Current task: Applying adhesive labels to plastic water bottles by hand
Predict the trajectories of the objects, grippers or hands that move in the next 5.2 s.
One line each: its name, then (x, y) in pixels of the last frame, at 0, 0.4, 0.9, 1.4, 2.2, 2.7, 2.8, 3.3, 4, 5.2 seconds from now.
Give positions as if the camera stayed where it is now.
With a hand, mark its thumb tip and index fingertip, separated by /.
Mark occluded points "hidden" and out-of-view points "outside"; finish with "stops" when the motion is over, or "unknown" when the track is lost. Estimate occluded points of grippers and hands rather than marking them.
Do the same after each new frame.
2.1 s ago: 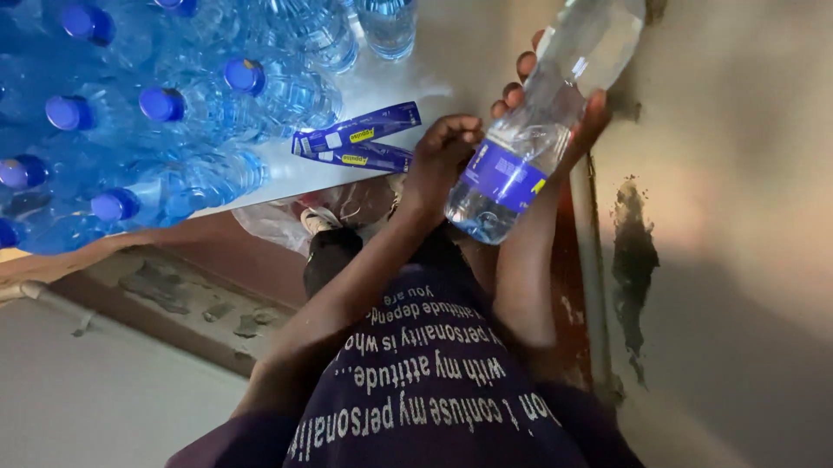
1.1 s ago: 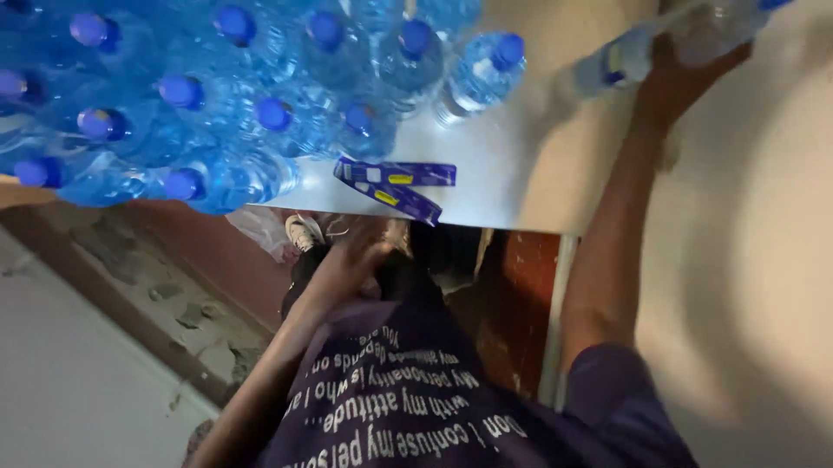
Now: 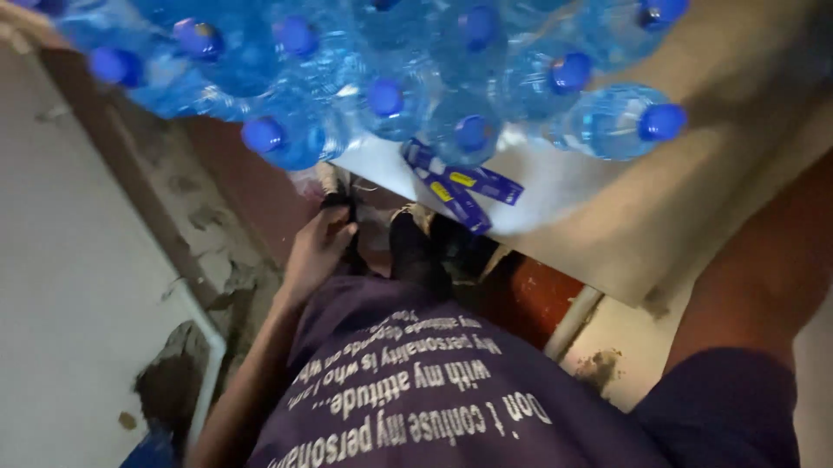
purple label with yellow logo: (469, 177) (461, 190) (490, 204) (480, 255) (475, 286) (463, 272) (466, 256) (346, 188) (417, 263) (615, 341)
left hand: (355, 224)/(346, 208) (400, 195)/(395, 186) (425, 223)/(432, 206) (495, 271)/(503, 234) (464, 284)/(469, 274) (446, 276)/(453, 270) (420, 253)/(427, 242) (319, 178)/(315, 173) (413, 276)/(405, 258) (548, 184)/(521, 110)
right hand: (818, 89)/(801, 100) (516, 205)/(516, 209) (532, 215)/(529, 210) (515, 285)/(533, 250) (500, 281)/(501, 272) (472, 275)/(485, 260) (493, 263)/(502, 252) (412, 267)/(427, 245) (408, 273)/(413, 258) (596, 400)/(602, 402)

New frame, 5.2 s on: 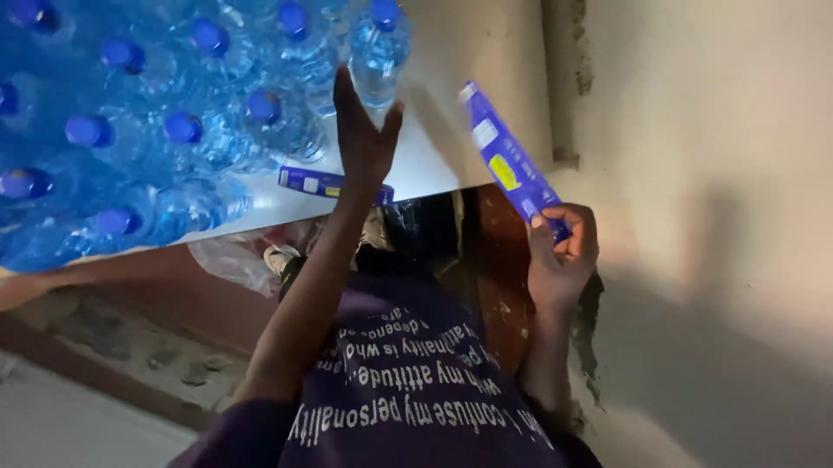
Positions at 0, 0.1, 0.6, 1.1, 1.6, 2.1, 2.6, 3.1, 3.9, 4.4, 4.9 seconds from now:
clear water bottle with blue cap: (377, 55) (377, 55) (442, 103) (451, 103) (451, 103) (451, 103) (451, 103) (451, 103) (437, 110) (429, 109) (450, 114)
purple label with yellow logo: (509, 162) (511, 174) (493, 140) (457, 148) (522, 130) (429, 134) (448, 116) (447, 118) (435, 137) (423, 136) (429, 153)
left hand: (402, 106)/(339, 68) (404, 74)/(345, 45) (448, 127)/(423, 110) (458, 153)/(452, 152) (469, 175)/(471, 156) (441, 146)/(437, 158) (408, 143)/(404, 139) (409, 144)/(406, 145) (401, 158)/(403, 166) (396, 143)/(388, 153) (412, 148)/(407, 154)
right hand: (538, 219)/(549, 220) (542, 224)/(564, 215) (522, 197)/(541, 180) (468, 197)/(480, 180) (577, 129)/(585, 127) (469, 176)/(475, 174) (485, 161)/(482, 168) (473, 158)/(472, 165) (455, 125)/(438, 135) (451, 155)/(446, 149) (465, 115)/(444, 111)

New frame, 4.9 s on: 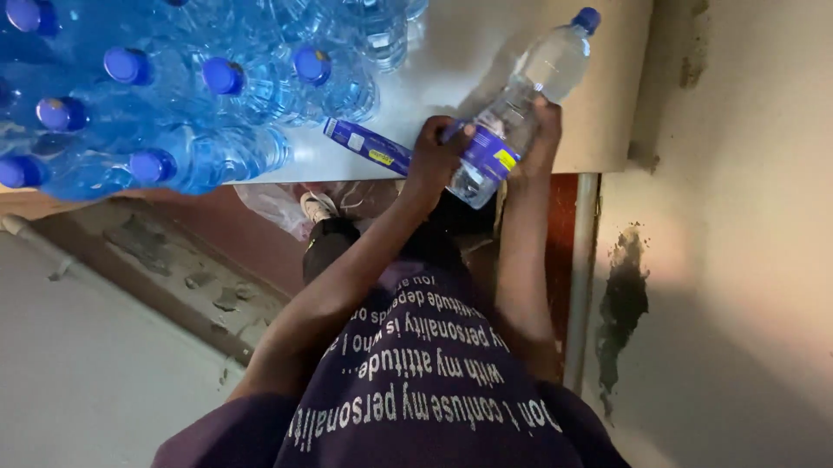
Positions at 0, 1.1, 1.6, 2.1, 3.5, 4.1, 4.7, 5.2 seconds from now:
clear water bottle with blue cap: (523, 107) (635, 26) outside outside stops
purple label with yellow logo: (489, 152) (559, 76) outside outside stops
purple label with yellow logo: hidden (374, 144) (374, 144) (374, 144) (394, 217) (364, 223) (376, 189) (459, 173)
left hand: (468, 125)/(461, 130) (453, 181)/(451, 144) (351, 221)/(332, 191) (356, 222)/(339, 194) (381, 192)/(380, 181) (344, 182)/(355, 181) (359, 176)/(344, 171) (312, 227)/(303, 218)
right hand: (537, 99)/(513, 89) (596, 32)/(680, 8) outside (458, 82)/(464, 92) (409, 193)/(414, 180) (391, 200)/(394, 200) (371, 183)/(372, 186) (521, 150)/(519, 156)

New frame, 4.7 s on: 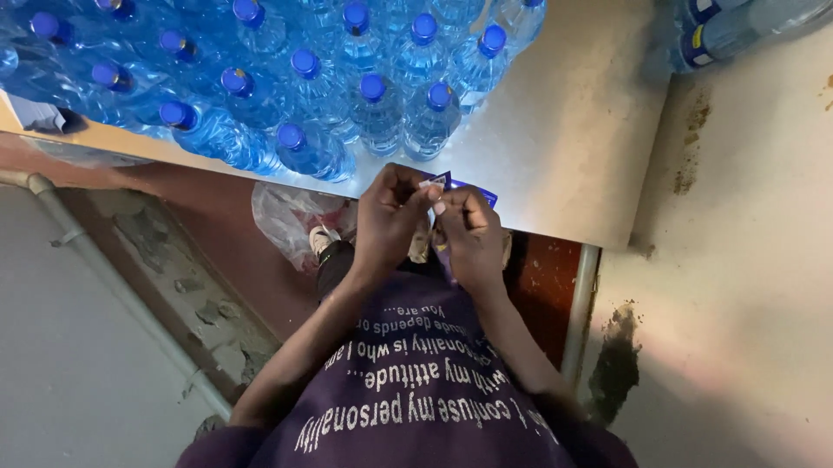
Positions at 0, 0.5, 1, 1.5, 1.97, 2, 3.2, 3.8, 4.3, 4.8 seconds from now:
clear water bottle with blue cap: (431, 122) (431, 122) (431, 122) (431, 122) (431, 122) (431, 122) (431, 122) (491, 137) (545, 145) (554, 156)
purple label with yellow logo: (440, 208) (517, 207) (468, 224) (458, 228) (453, 228) (454, 228) (513, 158) (531, 230) (526, 173) (517, 184)
left hand: (435, 191)/(420, 186) (352, 241)/(344, 232) (470, 207)/(471, 198) (465, 229)/(458, 199) (468, 230)/(472, 213) (465, 229)/(470, 213) (455, 232)/(409, 162) (497, 164)/(473, 116) (561, 153)/(540, 128) (519, 159)/(507, 163)
right hand: (438, 202)/(437, 205) (576, 195)/(571, 200) (491, 213)/(482, 215) (475, 225)/(476, 225) (477, 217)/(472, 211) (478, 216)/(470, 211) (509, 240)/(524, 237) (590, 273)/(588, 273) (570, 201)/(558, 201) (554, 207)/(547, 210)

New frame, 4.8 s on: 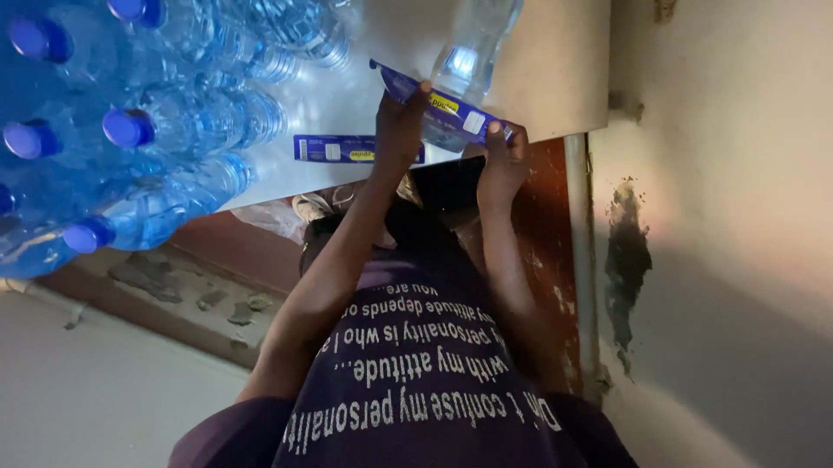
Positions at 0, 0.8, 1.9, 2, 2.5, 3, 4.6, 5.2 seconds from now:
clear water bottle with blue cap: (471, 55) (471, 55) (439, 60) (439, 67) (457, 85) (528, 98) hidden hidden
purple label with yellow logo: (445, 108) (442, 94) (425, 91) (425, 98) (440, 116) (452, 147) hidden hidden
purple label with yellow logo: hidden hidden hidden hidden hidden hidden (374, 140) (371, 108)
left hand: (429, 81)/(426, 80) (428, 73)/(423, 80) (417, 111)/(418, 112) (403, 111)/(415, 111) (427, 105)/(400, 91) (433, 155)/(422, 95) (315, 212)/(319, 199) (344, 188)/(352, 185)
right hand: (495, 124)/(494, 123) (499, 105)/(487, 112) (463, 104)/(447, 95) (451, 128)/(440, 100) (453, 58)/(441, 62) (514, 103)/(517, 62) (412, 110)/(430, 97) (420, 138)/(424, 131)

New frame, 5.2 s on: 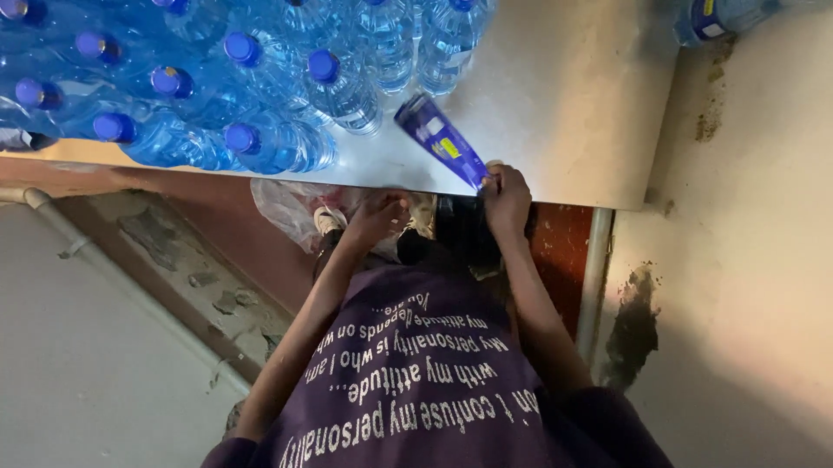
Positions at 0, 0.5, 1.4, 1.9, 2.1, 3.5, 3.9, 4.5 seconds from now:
purple label with yellow logo: (445, 143) (471, 143) (452, 231) (473, 202) (469, 191) (447, 187) (360, 141) (384, 157)
left hand: (408, 198)/(411, 199) (410, 155)/(426, 146) (462, 197)/(469, 192) (463, 205)/(468, 205) (456, 191)/(459, 191) (434, 190)/(432, 191) (251, 151)/(242, 151) (354, 168)/(348, 159)
right hand: (484, 177)/(489, 172) (498, 198)/(489, 190) (469, 221)/(467, 207) (490, 193)/(481, 193) (494, 187)/(489, 187) (468, 189)/(480, 159) (464, 188)/(471, 169) (399, 190)/(402, 150)

